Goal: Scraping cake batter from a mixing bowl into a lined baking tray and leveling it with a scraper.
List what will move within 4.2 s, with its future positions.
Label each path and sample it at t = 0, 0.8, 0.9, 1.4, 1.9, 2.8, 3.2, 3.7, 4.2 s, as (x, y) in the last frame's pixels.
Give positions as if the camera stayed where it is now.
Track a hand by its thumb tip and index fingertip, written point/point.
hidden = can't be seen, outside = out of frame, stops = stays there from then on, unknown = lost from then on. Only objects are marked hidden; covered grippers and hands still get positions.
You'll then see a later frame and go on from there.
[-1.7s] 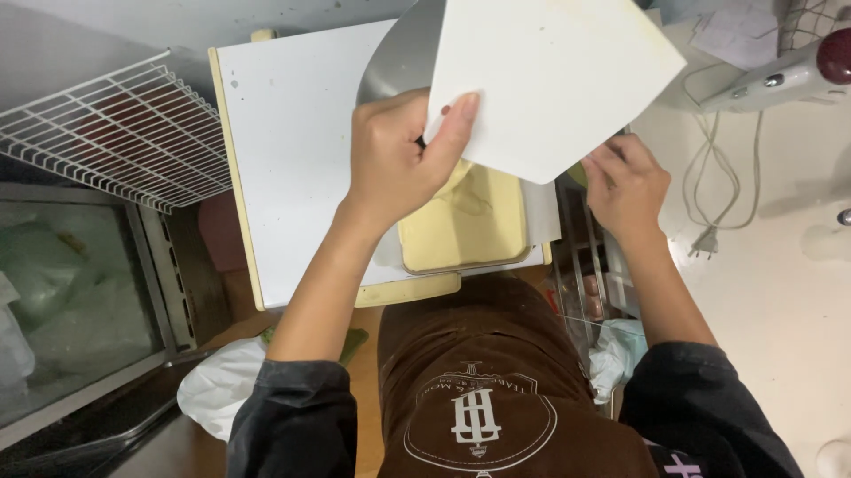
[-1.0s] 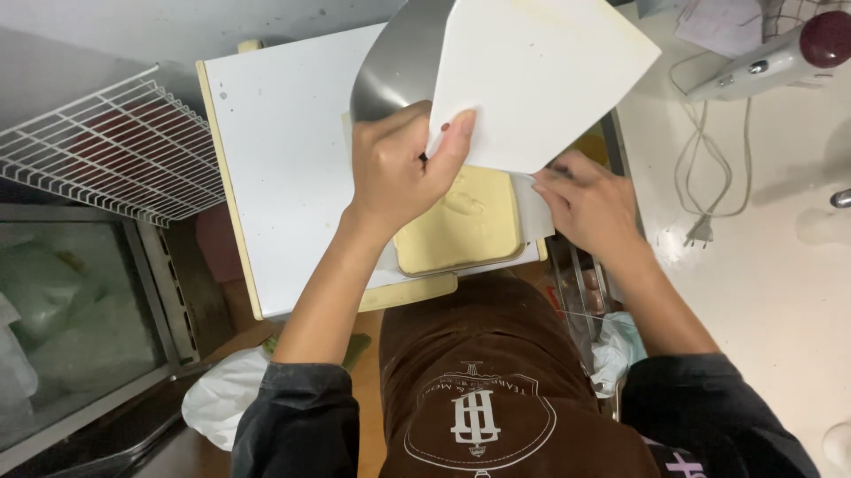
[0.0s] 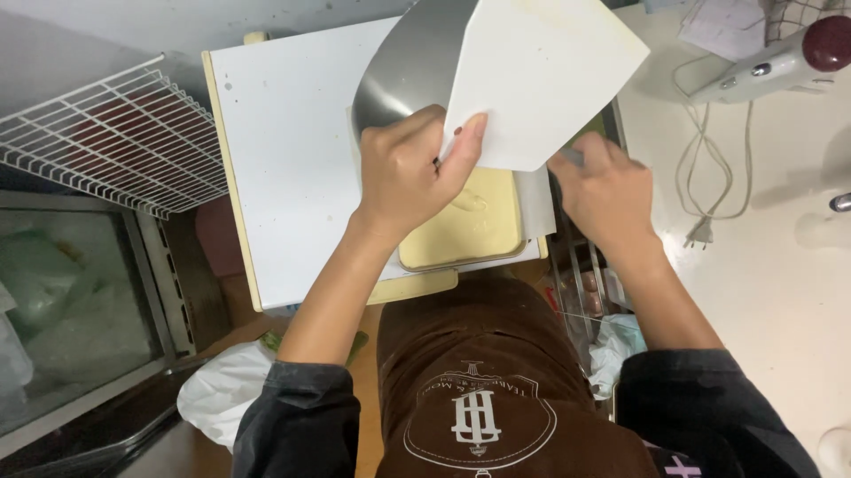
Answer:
steel mixing bowl: (412, 72) (382, 74) (381, 72) (377, 126) (368, 131) (392, 168) (399, 163) (395, 152) (394, 141)
white plastic dough scraper: (535, 76) (518, 72) (513, 71) (315, 41) (279, 52) (426, 60) (457, 57) (423, 48) (357, 38)
spatula with pale blue handle: (569, 157) (555, 167) (519, 180) (522, 193) (509, 192) (541, 109) (490, 187) (473, 224) (471, 184)
left hand: (482, 117)/(438, 160) (446, 109)/(423, 161) (442, 107)/(420, 162) (263, 63)/(288, 116) (224, 92)/(264, 112) (337, 70)/(347, 128) (376, 72)/(373, 133) (363, 85)/(357, 145) (284, 66)/(305, 129)
right hand: (561, 157)/(555, 158) (569, 177)/(560, 157) (561, 195)/(549, 177) (572, 237)/(565, 214) (558, 229)/(551, 209) (589, 114)/(597, 99) (543, 217)/(536, 195) (535, 255)/(511, 244) (523, 220)/(519, 200)

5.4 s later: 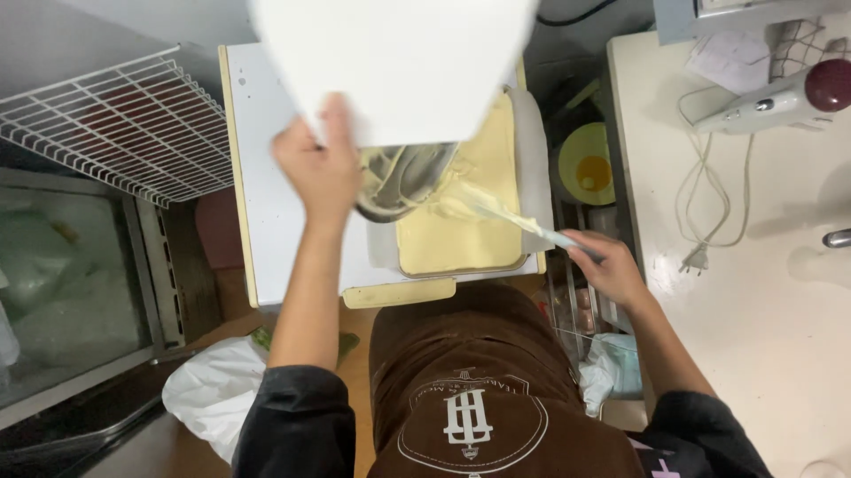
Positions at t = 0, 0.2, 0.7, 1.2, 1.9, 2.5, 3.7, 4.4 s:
steel mixing bowl: (399, 166) (369, 119) (375, 181) (373, 167) (390, 88) (338, 130) (355, 96) (380, 97)
white plastic dough scraper: (392, 60) (272, 46) (323, 80) (300, 63) (282, 11) (226, 38) (253, 14) (277, 26)
spatula with pale blue handle: (516, 219) (530, 203) (554, 144) (544, 156) (491, 195) (521, 170) (517, 191) (512, 186)
left hand: (338, 97)/(340, 141) (231, 83)/(259, 115) (252, 100)/(273, 104) (242, 98)/(263, 94) (245, 59)/(276, 88) (192, 85)/(207, 86) (213, 54)/(250, 61) (251, 82)/(275, 79)
right hand: (566, 252)/(559, 232) (584, 250)/(579, 228) (607, 175)/(602, 154) (588, 182)/(580, 166) (528, 235)/(520, 218) (560, 206)/(559, 190) (557, 223)/(554, 206) (548, 223)/(549, 204)

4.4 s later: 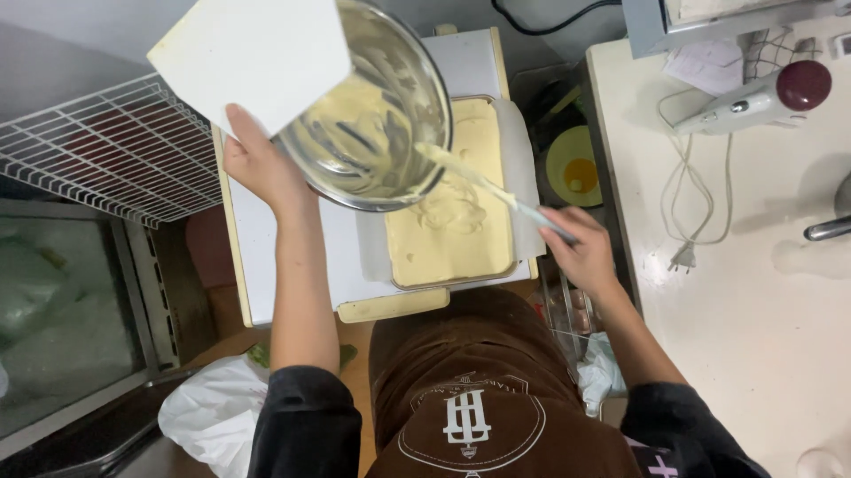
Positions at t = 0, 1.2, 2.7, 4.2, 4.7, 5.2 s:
steel mixing bowl: (362, 117) (413, 159) (433, 149) (432, 159) (433, 159) (433, 152)
white plastic dough scraper: (257, 56) (346, 57) (383, 39) (407, 45) (417, 43) (389, 39)
spatula with pale blue handle: (499, 194) (466, 102) (488, 90) (570, 57) (545, 112) (523, 126)
left hand: (234, 110)/(258, 105) (280, 92)/(316, 87) (280, 47)/(321, 38) (299, 61)/(337, 75) (298, 59)/(340, 71) (285, 54)/(327, 49)
right hand: (537, 228)/(535, 210) (529, 101)/(514, 85) (568, 87)/(566, 80) (644, 55)/(644, 34) (620, 93)/(632, 70) (618, 110)/(632, 89)

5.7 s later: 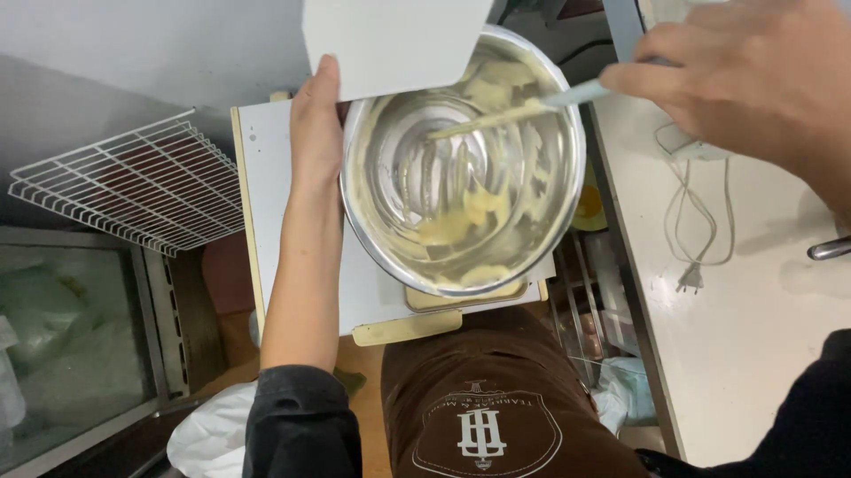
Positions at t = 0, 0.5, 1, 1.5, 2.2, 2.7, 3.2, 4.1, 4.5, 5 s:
steel mixing bowl: (463, 162) (450, 152) (433, 169) (436, 200) (383, 162) (383, 162) (404, 161) (427, 218) (407, 201) (374, 157)
white plastic dough scraper: (392, 40) (421, 37) (407, 44) (415, 81) (286, 99) (276, 101) (301, 101) (428, 114) (372, 101) (269, 101)
spatula with pale blue handle: (529, 109) (552, 115) (476, 194) (451, 248) (510, 224) (514, 225) (480, 237) (471, 255) (486, 237) (513, 231)
left hand: (322, 65)/(353, 71) (330, 49)/(365, 64) (326, 96)/(354, 98) (359, 155)/(372, 160) (272, 167)/(285, 155) (260, 169)/(269, 150) (276, 168)/(291, 151) (378, 180)/(385, 206) (348, 173)/(358, 187) (258, 171)/(269, 160)
right hand: (667, 47)/(631, 49) (682, 112)/(632, 80) (527, 237)/(519, 210) (504, 285)/(486, 259) (562, 265)/(559, 246) (573, 264)/(564, 248) (544, 265)/(527, 256) (528, 280)/(512, 264) (552, 289)/(535, 265) (558, 278)/(555, 258)

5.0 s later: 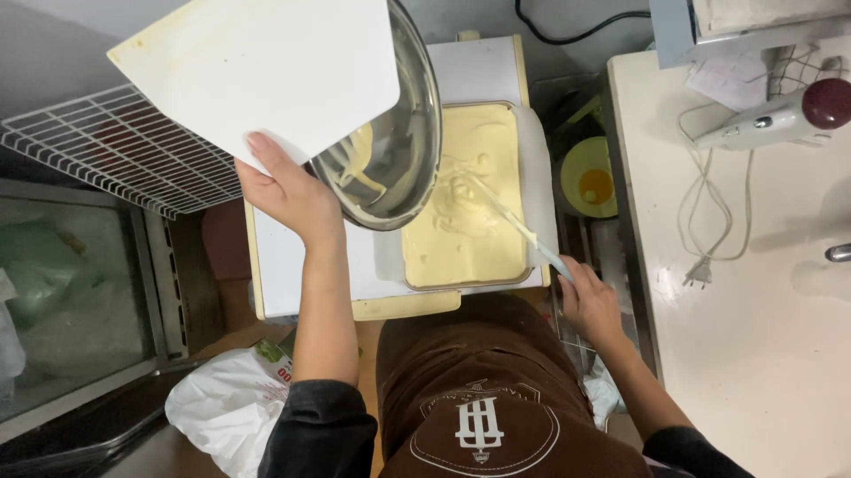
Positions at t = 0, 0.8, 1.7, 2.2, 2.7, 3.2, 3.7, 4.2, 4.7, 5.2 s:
steel mixing bowl: (379, 139) (365, 116) (431, 166) (441, 174) (428, 183) (431, 182) (442, 186) (446, 183) (442, 161) (450, 146)
white plastic dough scraper: (273, 73) (177, 64) (279, 32) (331, 45) (354, 41) (343, 44) (355, 50) (342, 46) (303, 40) (279, 23)
spatula with pale blue handle: (519, 226) (550, 216) (431, 172) (445, 179) (474, 150) (508, 127) (538, 85) (514, 139) (525, 143) (555, 58)
left hand: (258, 146)/(271, 135) (199, 141)/(230, 136) (250, 115)/(287, 90) (255, 116)/(301, 111) (281, 114)/(318, 127) (271, 117)/(309, 129) (273, 121)/(306, 140) (259, 116)/(297, 127) (237, 118)/(277, 152) (224, 108)/(279, 129)
right hand: (560, 277)/(559, 256) (595, 269)/(597, 252) (533, 143)/(511, 134) (553, 145)/(533, 137) (546, 132)/(561, 124) (580, 101)/(596, 89) (624, 66)/(633, 44) (613, 106)/(610, 89) (637, 123)/(637, 112) (663, 84)/(671, 61)

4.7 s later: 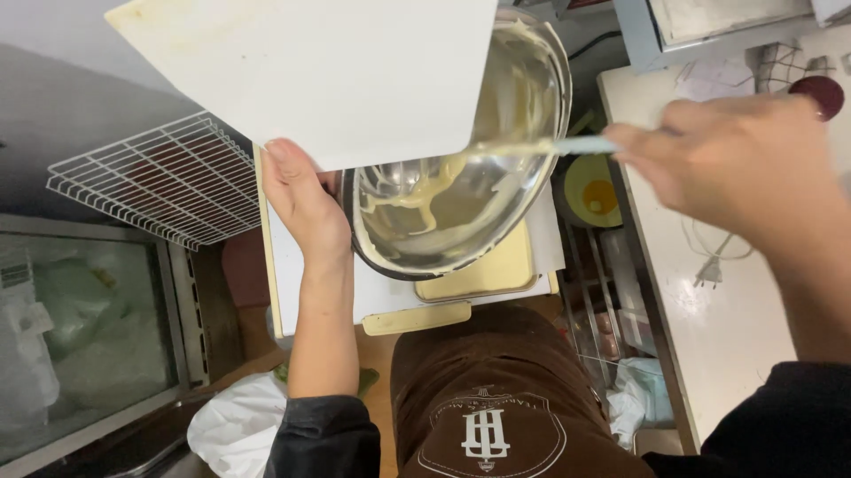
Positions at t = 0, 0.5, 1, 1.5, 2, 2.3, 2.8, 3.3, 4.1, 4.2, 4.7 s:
steel mixing bowl: (459, 170) (465, 155) (449, 162) (459, 186) (458, 187) (467, 187) (456, 193) (448, 201) (426, 225) (429, 223) (394, 173)
white plastic dough scraper: (326, 73) (305, 60) (308, 59) (370, 65) (376, 70) (388, 69) (391, 77) (398, 81) (447, 110) (425, 104) (292, 97)
spatula with pale blue handle: (535, 147) (555, 67) (499, 170) (477, 174) (515, 154) (507, 166) (569, 114) (566, 132) (467, 230) (448, 244) (483, 237)
left hand: (272, 147)/(306, 175) (262, 138)/(308, 153) (253, 147)/(291, 164) (305, 140)/(332, 163) (312, 140)/(339, 161) (315, 139)/(342, 158) (315, 144)/(340, 157) (315, 151)/(339, 167) (348, 185)/(363, 195) (346, 185)/(356, 197) (278, 173)/(293, 183)
right hand: (639, 118)/(639, 108) (661, 79)/(665, 58) (591, 176)/(578, 162) (573, 150)/(566, 138) (598, 138)/(592, 125) (599, 138)/(609, 135) (649, 119)/(651, 103) (634, 129)/(639, 115) (505, 266)/(496, 244) (493, 280)/(481, 256) (544, 286)/(533, 268)

